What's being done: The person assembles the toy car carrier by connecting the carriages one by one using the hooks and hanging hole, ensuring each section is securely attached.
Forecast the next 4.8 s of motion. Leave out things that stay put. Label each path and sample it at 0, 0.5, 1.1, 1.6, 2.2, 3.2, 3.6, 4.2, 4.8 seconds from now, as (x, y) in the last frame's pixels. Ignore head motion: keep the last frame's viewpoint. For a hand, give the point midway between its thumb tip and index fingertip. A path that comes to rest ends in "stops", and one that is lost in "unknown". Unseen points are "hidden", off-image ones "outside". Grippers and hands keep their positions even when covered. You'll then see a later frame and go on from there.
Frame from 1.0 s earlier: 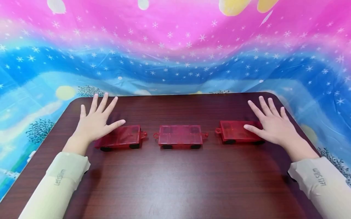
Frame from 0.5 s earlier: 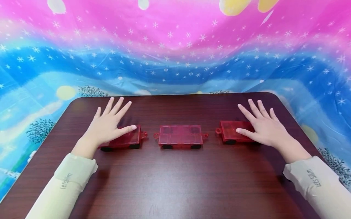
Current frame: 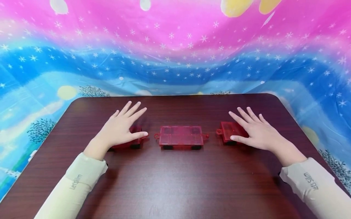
translucent red toy carriage: (242, 133) (242, 133) (242, 133) (242, 132) (240, 133) (232, 135) stops
left hand: (149, 120) (163, 129) (172, 135) (174, 137) unknown

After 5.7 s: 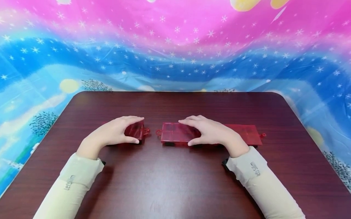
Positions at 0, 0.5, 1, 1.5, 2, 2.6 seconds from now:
translucent red toy carriage: (121, 132) (122, 133) (124, 133) (128, 133) (131, 133) (131, 134)
left hand: (142, 130) (142, 131) (144, 132) (148, 133) (151, 133) (152, 134)

